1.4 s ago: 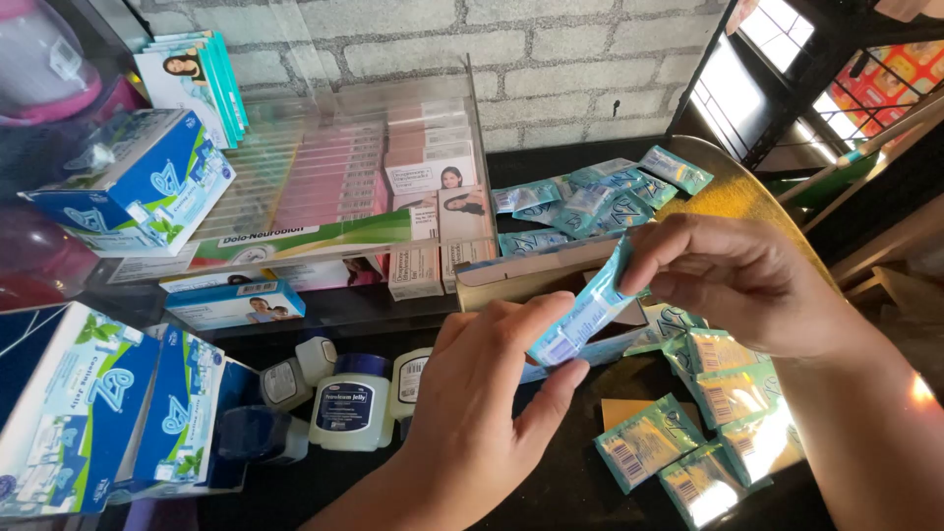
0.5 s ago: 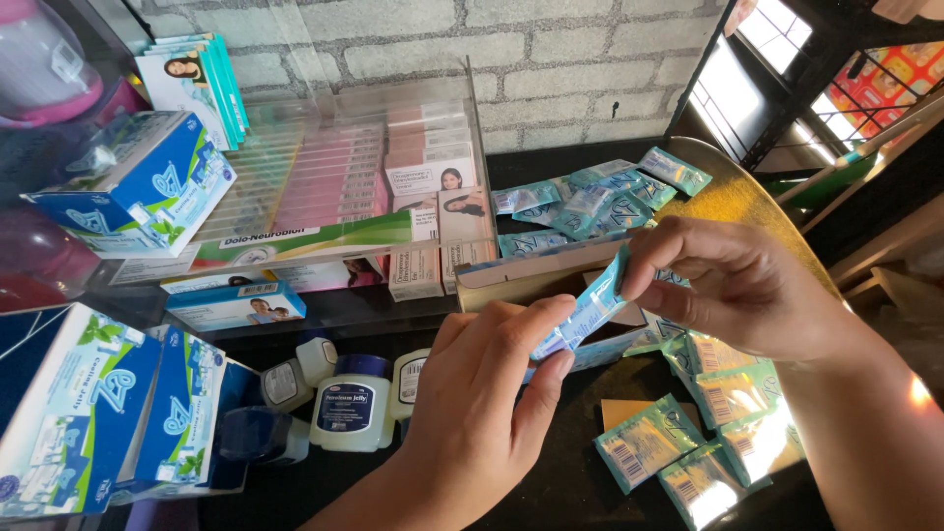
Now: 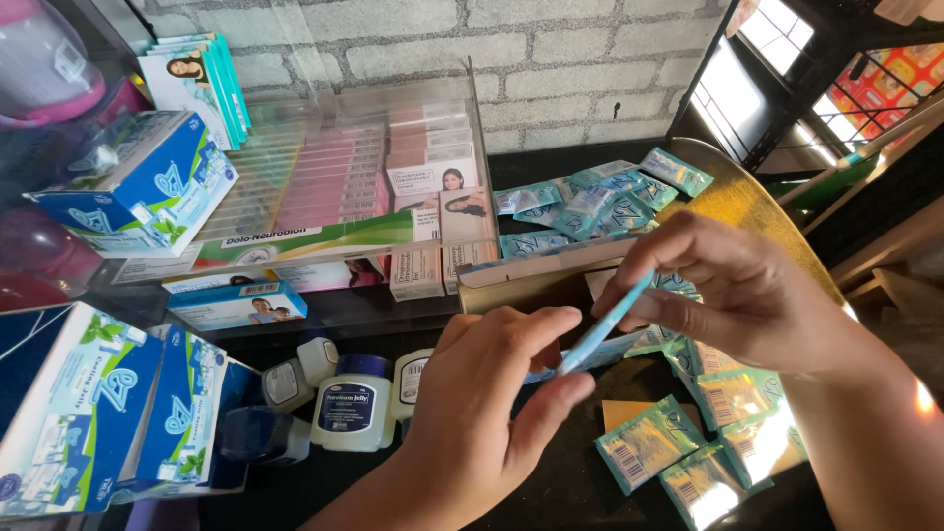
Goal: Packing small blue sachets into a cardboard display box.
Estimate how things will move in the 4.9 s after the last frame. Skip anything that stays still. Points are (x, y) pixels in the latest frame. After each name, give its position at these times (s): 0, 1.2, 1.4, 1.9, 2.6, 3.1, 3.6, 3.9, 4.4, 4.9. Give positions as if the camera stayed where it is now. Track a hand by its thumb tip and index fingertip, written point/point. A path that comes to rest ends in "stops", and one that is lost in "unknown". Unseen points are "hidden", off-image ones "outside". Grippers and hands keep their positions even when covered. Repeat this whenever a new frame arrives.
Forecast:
blue sachet: (606, 323) (520, 321) (509, 331) (515, 347) hidden hidden hidden hidden hidden hidden
left hand: (588, 384)/(571, 311) (498, 314)/(470, 312) (495, 322)/(471, 318) (500, 328)/(479, 313) (492, 335)/(486, 303) (500, 324)/(489, 315) (584, 402)/(590, 369) (644, 419)/(658, 370) (654, 429)/(651, 360) (651, 425)/(652, 367)
right hand: (647, 310)/(632, 284) (557, 339)/(531, 304) (541, 347)/(516, 315) (518, 375)/(536, 351) (523, 350)/(528, 338) (541, 362)/(538, 339) (674, 332)/(645, 324) (688, 329)/(667, 316) (668, 317)/(648, 280) (663, 309)/(655, 285)

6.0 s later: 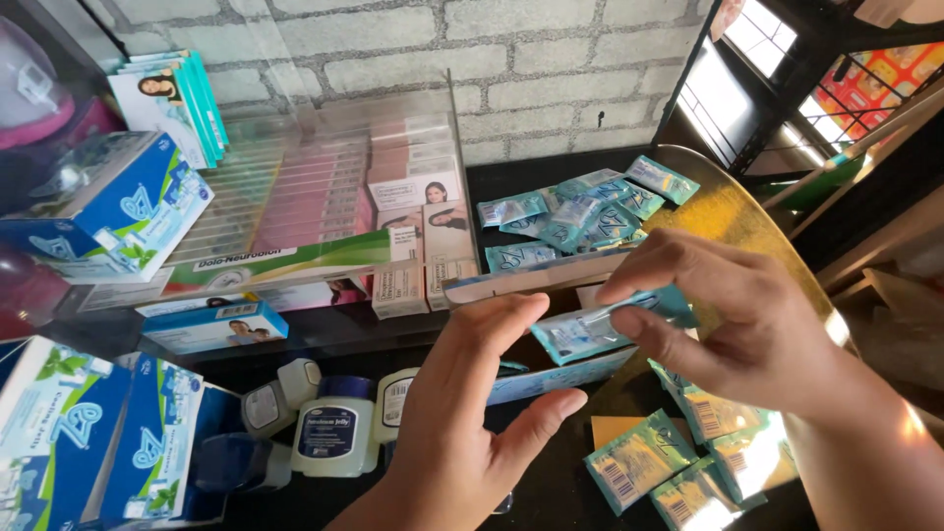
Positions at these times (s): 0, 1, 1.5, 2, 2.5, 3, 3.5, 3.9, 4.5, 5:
blue sachet: (608, 326) (557, 346) (550, 354) (538, 345) (539, 333) (552, 315) (557, 317) (572, 334) (545, 319) (488, 334)
left hand: (579, 398)/(539, 297) (517, 369)/(503, 352) (511, 387)/(494, 316) (510, 376)/(498, 326) (508, 374)/(490, 326) (518, 383)/(489, 304) (504, 371)/(485, 344) (525, 409)/(525, 390) (495, 368)/(482, 345) (468, 365)/(465, 326)
right hand: (627, 324)/(674, 316) (586, 362)/(567, 314) (592, 345)/(595, 333) (569, 351)/(578, 344) (591, 361)/(605, 270) (619, 299)/(624, 244) (619, 298)/(618, 236) (617, 319)/(593, 269) (586, 341)/(556, 328) (549, 381)/(508, 352)

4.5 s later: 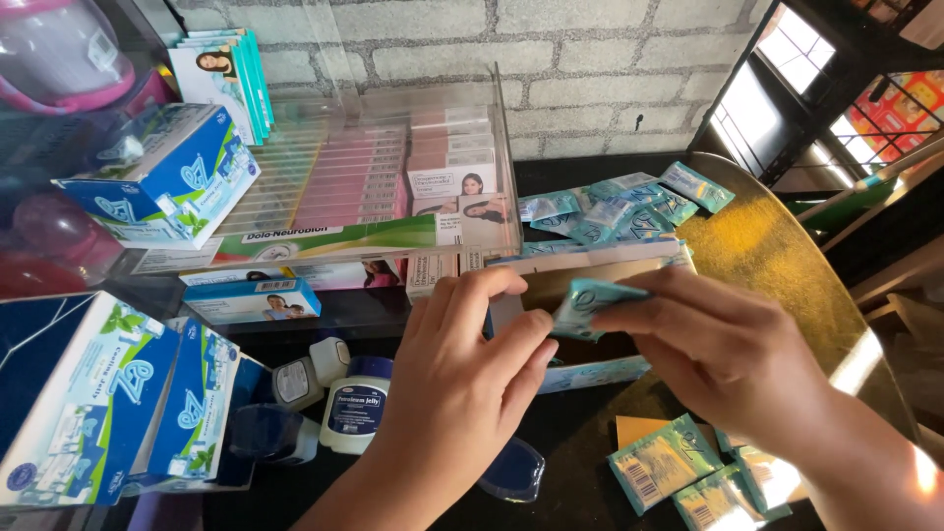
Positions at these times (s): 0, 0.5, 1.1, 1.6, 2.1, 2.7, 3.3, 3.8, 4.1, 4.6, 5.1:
blue sachet: (597, 308) (536, 320) hidden hidden hidden hidden hidden hidden hidden hidden hidden
blue sachet: (704, 322) (704, 322) (704, 322) (704, 322) (704, 322) (704, 322) (704, 322) (711, 319) (711, 304) (795, 288) (686, 334)
left hand: (548, 353)/(537, 328) (517, 348)/(520, 309) (511, 354)/(511, 311) (543, 361)/(539, 338) (579, 401)/(584, 372) (675, 427)/(680, 407) (756, 387)/(738, 353) (734, 378)/(707, 337) (762, 374)/(744, 356) (671, 377)/(666, 339) (680, 386)/(659, 323)
right hand: (637, 333)/(611, 317) (592, 371)/(554, 339) (553, 422)/(540, 322) (600, 400)/(568, 336) (674, 373)/(669, 342) (722, 319)/(724, 295) (723, 312)/(723, 270) (728, 313)/(728, 292) (726, 280)/(734, 265) (846, 237)/(831, 213) (744, 289)/(748, 265)

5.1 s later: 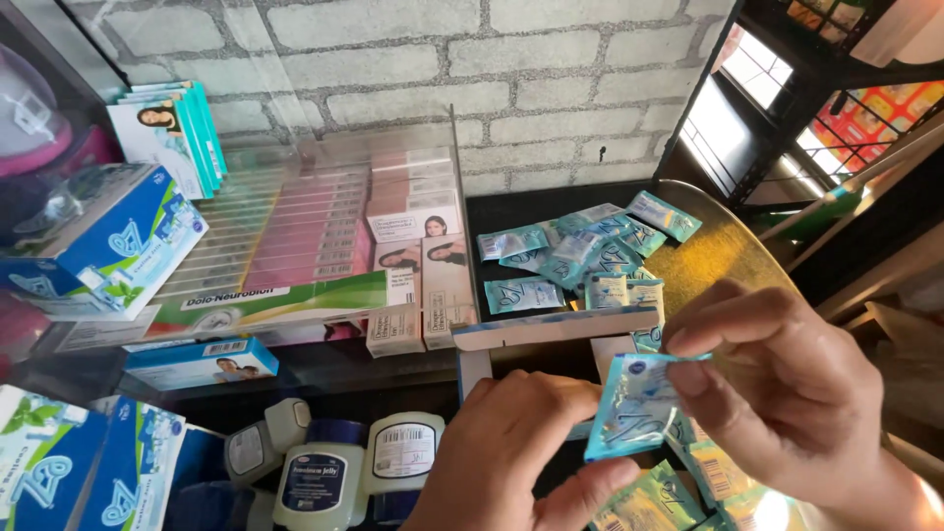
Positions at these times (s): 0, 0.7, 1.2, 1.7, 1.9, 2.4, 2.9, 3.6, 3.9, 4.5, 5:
blue sachet: (640, 404) (590, 393) (605, 380) (558, 378) (563, 375) (564, 378) (554, 377) (560, 370) (563, 369) (586, 374) (599, 372)
left hand: (628, 478)/(603, 408) (533, 419)/(534, 399) (537, 413)/(492, 356) (507, 414)/(486, 316) (513, 423)/(504, 324) (518, 419)/(523, 386) (508, 416)/(517, 382) (533, 434)/(523, 404) (548, 463)/(536, 404) (554, 478)/(566, 371) (530, 444)/(552, 392)
right hand: (687, 367)/(688, 345) (641, 397)/(635, 367) (661, 403)/(709, 361) (581, 441)/(607, 441) (577, 447)/(595, 439) (583, 457)/(603, 428) (570, 452)/(595, 434) (570, 450)/(589, 425) (571, 447)/(591, 415) (577, 490)/(608, 404) (600, 422)/(609, 382)

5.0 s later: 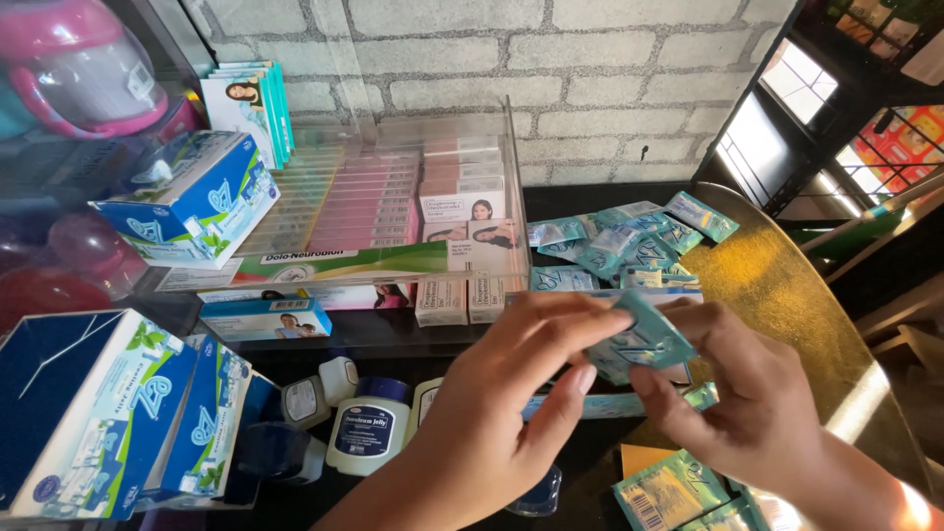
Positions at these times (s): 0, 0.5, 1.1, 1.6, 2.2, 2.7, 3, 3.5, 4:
blue sachet: (639, 338) (596, 361) (596, 348) (563, 355) (555, 366) hidden hidden hidden hidden
left hand: (586, 376)/(612, 328) (541, 376)/(554, 350) (526, 376)/(533, 350) (520, 363)/(536, 319) (527, 374)/(538, 340) (530, 382)/(541, 345) (542, 384)/(549, 349) (635, 452)/(654, 397) (669, 466)/(698, 407)
right hand: (640, 377)/(652, 340) (614, 387)/(615, 351) (623, 372)/(632, 340) (595, 367)/(580, 341) (581, 369)/(577, 350) (571, 395)/(568, 361) (572, 414)/(569, 365) (696, 396)/(654, 365) (719, 325)/(703, 310)

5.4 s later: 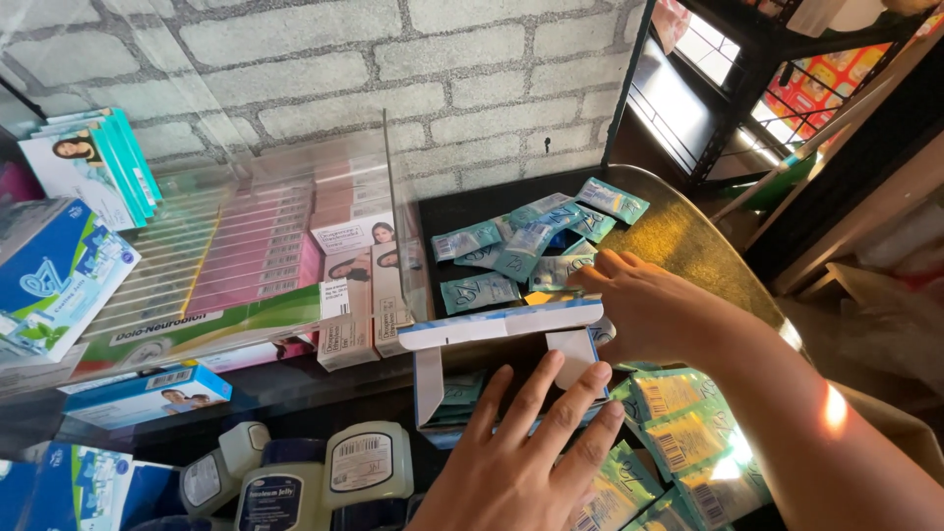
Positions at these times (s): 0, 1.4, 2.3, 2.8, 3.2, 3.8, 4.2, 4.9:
blue sachet: (603, 332) (619, 377) (536, 374) (499, 410) (520, 414) (511, 425) (520, 414) (506, 399)
left hand: (600, 480)/(609, 411) (601, 520)/(588, 463) (504, 452)/(487, 425) (476, 435)/(458, 432) (506, 492)/(490, 445) (493, 467)/(460, 456) (486, 462)/(456, 457) (472, 445)/(445, 414)
right hand: (603, 358)/(562, 282) (660, 322)/(683, 292) (581, 380)/(600, 347) (544, 414)/(548, 402) (561, 404)/(555, 385) (540, 484)/(525, 429) (537, 437)/(526, 381) (533, 424)/(532, 416)

